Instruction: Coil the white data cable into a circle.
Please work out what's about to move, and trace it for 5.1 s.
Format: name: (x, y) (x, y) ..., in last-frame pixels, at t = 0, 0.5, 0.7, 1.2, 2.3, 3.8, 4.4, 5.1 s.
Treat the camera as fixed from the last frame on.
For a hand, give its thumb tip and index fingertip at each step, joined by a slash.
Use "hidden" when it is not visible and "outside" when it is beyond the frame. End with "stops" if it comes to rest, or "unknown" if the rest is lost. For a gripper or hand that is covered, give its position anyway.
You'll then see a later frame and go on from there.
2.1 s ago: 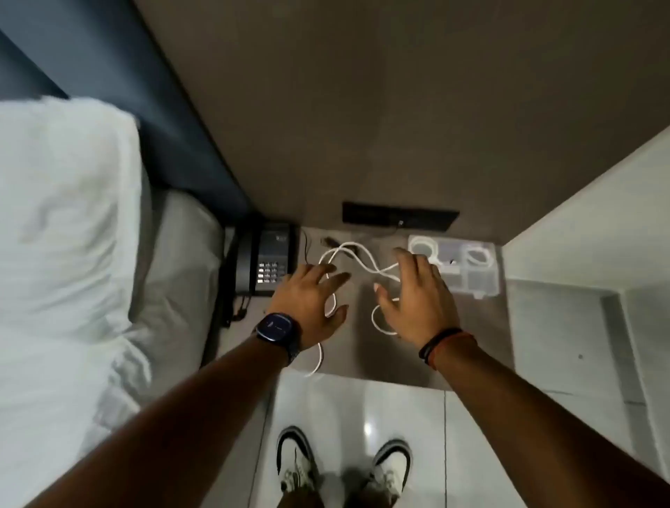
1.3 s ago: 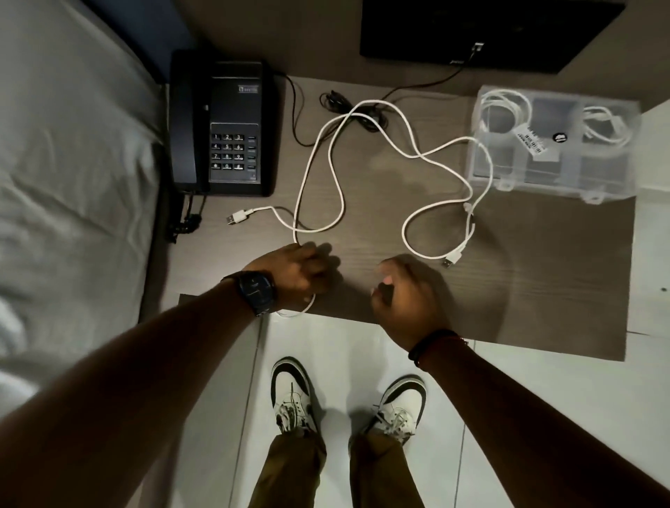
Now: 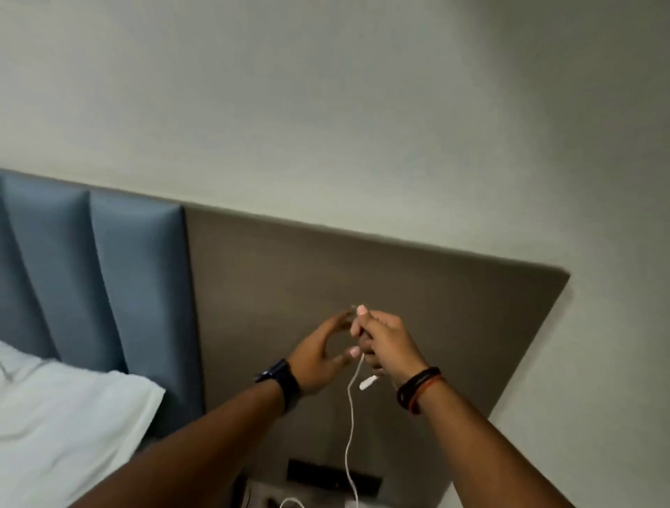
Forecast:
white data cable: (352, 403) (325, 259) (357, 155) (358, 136) (335, 85) (423, 90) (399, 61) (424, 64)
left hand: (357, 349)/(356, 314) (375, 137)/(365, 183) (367, 110)/(350, 169) (350, 67)/(302, 121) (323, 3)/(284, 74) (377, 64)/(318, 105) (360, 30)/(374, 18) (416, 42)/(426, 58)
right hand: (362, 304)/(359, 333) (456, 5)/outside outside (379, 67)/(403, 130) outside/(367, 105) (401, 13)/(409, 110) outside/(459, 0) outside/(511, 20)

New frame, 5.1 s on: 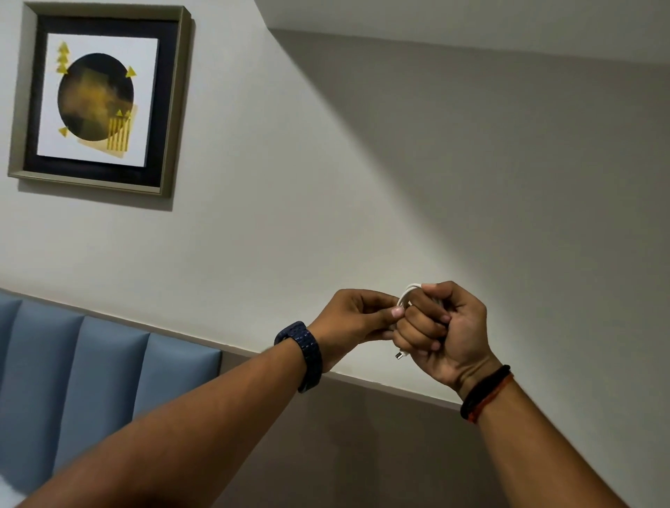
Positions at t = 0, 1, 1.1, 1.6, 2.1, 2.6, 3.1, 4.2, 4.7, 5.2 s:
white data cable: (406, 306) (410, 323) (409, 328) (408, 330) (412, 346) (409, 344) (404, 332) (405, 343) (400, 342) (406, 355)
left hand: (400, 308)/(407, 308) (395, 308)/(405, 313) (393, 309)/(394, 301) (402, 333)/(391, 315) (378, 342)/(385, 338) (369, 316)/(379, 314) (381, 318)/(387, 305) (387, 320)/(374, 314) (392, 319)/(379, 315) (396, 362)/(397, 330)
right hand: (420, 288)/(443, 318) (421, 303)/(413, 328) (419, 308)/(410, 331) (421, 311)/(417, 328) (418, 324)/(421, 343) (413, 317)/(414, 345) (414, 307)/(407, 332) (414, 324)/(413, 339) (410, 335)/(401, 347) (416, 348)/(409, 353)

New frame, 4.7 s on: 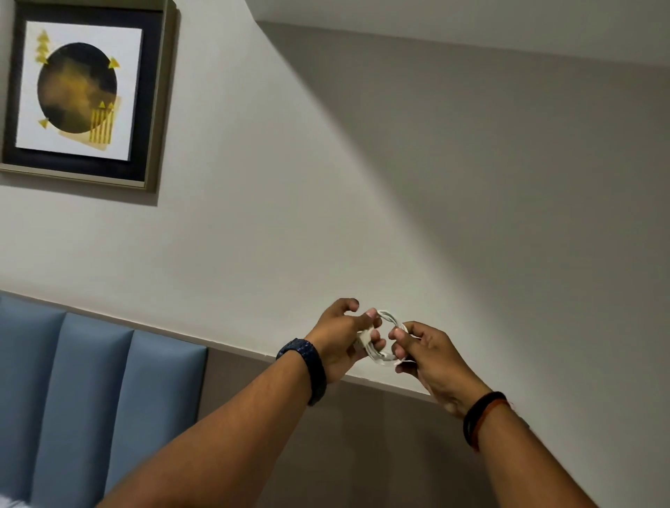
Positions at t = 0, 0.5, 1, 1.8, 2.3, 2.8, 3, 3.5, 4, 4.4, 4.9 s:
white data cable: (383, 336) (389, 349) (392, 338) (384, 337) (379, 337) (381, 343) (388, 342) (374, 341) (382, 343) (389, 345) (399, 353)
left hand: (375, 313)/(363, 309) (378, 356)/(380, 324) (377, 335)/(379, 311) (366, 336)/(367, 316) (361, 329)/(367, 317) (364, 334)/(370, 322) (371, 336)/(377, 325) (357, 330)/(362, 321) (371, 337)/(368, 327) (374, 340)/(373, 332) (388, 346)/(363, 339)
right hand: (393, 329)/(383, 340) (399, 342)/(391, 346) (398, 350)/(392, 319) (434, 332)/(423, 333) (390, 356)/(381, 353) (392, 337)/(378, 347) (404, 327)/(382, 339) (403, 358)/(395, 348) (409, 360)/(402, 353) (399, 349)/(398, 351) (405, 358)/(402, 354)

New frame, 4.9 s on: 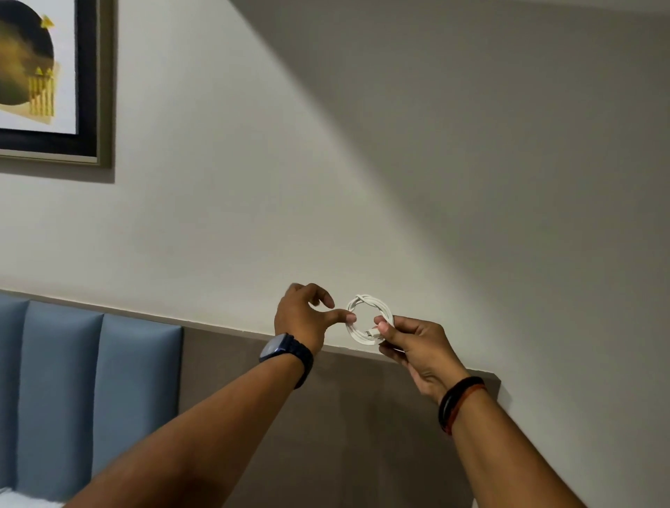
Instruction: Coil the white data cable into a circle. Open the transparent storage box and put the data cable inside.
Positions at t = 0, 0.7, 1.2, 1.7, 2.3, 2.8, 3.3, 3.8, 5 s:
white data cable: (370, 318) (363, 327) (382, 358) outside outside outside outside outside outside
left hand: (358, 312)/(333, 307) (360, 318)/(342, 313) (368, 353)/(362, 349) outside outside outside outside outside outside
right hand: (376, 323)/(373, 319) (369, 335)/(363, 327) (392, 362)/(405, 356) outside outside outside outside outside outside

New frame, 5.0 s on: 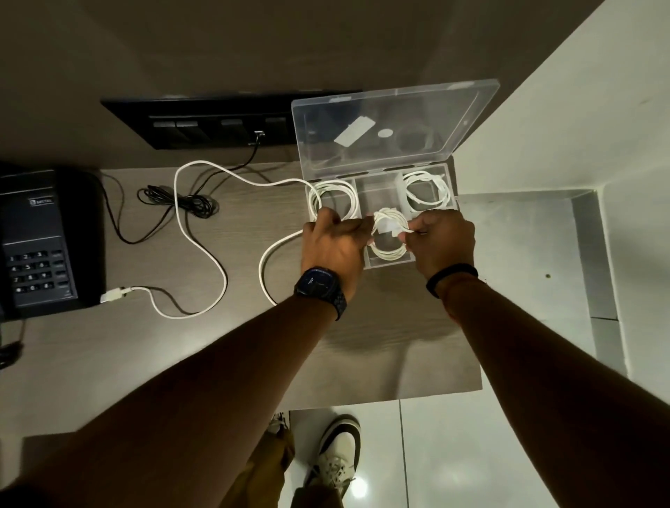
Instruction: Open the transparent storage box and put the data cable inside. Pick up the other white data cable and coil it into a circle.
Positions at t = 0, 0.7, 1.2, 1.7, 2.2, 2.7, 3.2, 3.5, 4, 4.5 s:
white data cable: (389, 233) (393, 238) (399, 247) (402, 254) (392, 258) (397, 280) (391, 286) (391, 286) hidden hidden
white data cable: (236, 176) (236, 176) (236, 176) (236, 176) (236, 176) (236, 176) (231, 191) (208, 204) hidden hidden
transparent storage box: (381, 209) (387, 216) (393, 224) (392, 227) (383, 229) (393, 251) (385, 257) (385, 257) (385, 257) hidden
left hand: (361, 239)/(372, 222) (379, 241)/(385, 208) (385, 241)/(396, 218) (386, 250)/(393, 239) (377, 252)/(381, 245) (372, 303)/(383, 259) (282, 325)/(286, 306) (257, 330)/(262, 319) unknown
right hand: (401, 232)/(407, 226) (416, 241)/(417, 234) (418, 255)/(420, 259) (411, 252)/(424, 244) (402, 257)/(415, 255) (413, 294)/(423, 278) (345, 315)/(338, 291) (290, 341)/(277, 309) unknown

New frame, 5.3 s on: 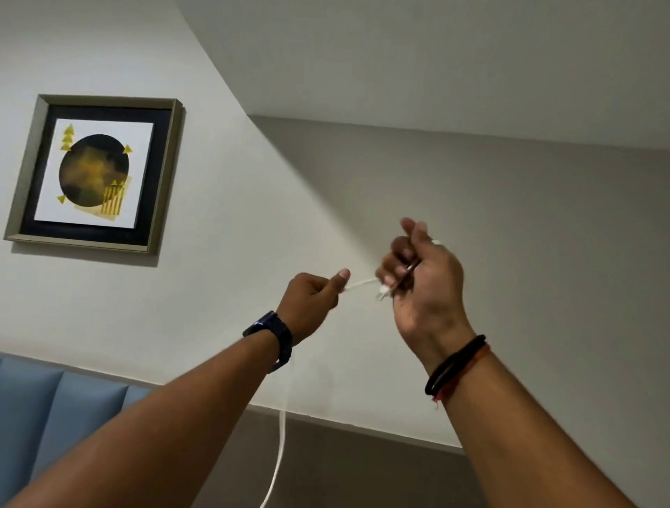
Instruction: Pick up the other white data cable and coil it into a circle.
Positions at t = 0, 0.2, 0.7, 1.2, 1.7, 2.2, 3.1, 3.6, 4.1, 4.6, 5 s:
white data cable: (364, 283) (406, 310) (344, 281) (480, 288) (335, 313) (445, 276) (382, 322) (383, 313) (386, 318) (378, 338) (381, 338)
left hand: (347, 270)/(316, 307) (353, 283)/(314, 309) (334, 267)/(303, 301) (351, 299)/(306, 318) (323, 273)/(286, 302) (368, 308)/(329, 334) (339, 286)/(334, 300) (378, 318)/(390, 314) (381, 312)/(392, 320) (366, 317)/(377, 327) (364, 323)/(352, 313)
right hand: (412, 229)/(406, 226) (478, 244)/(488, 245) (363, 241)/(357, 281) (453, 282)/(486, 275) (333, 295)/(368, 348) (421, 266)/(419, 274) (372, 287)/(388, 344) (397, 275)/(423, 317) (397, 287)/(421, 326) (384, 301)/(388, 339) (394, 313)/(388, 347)

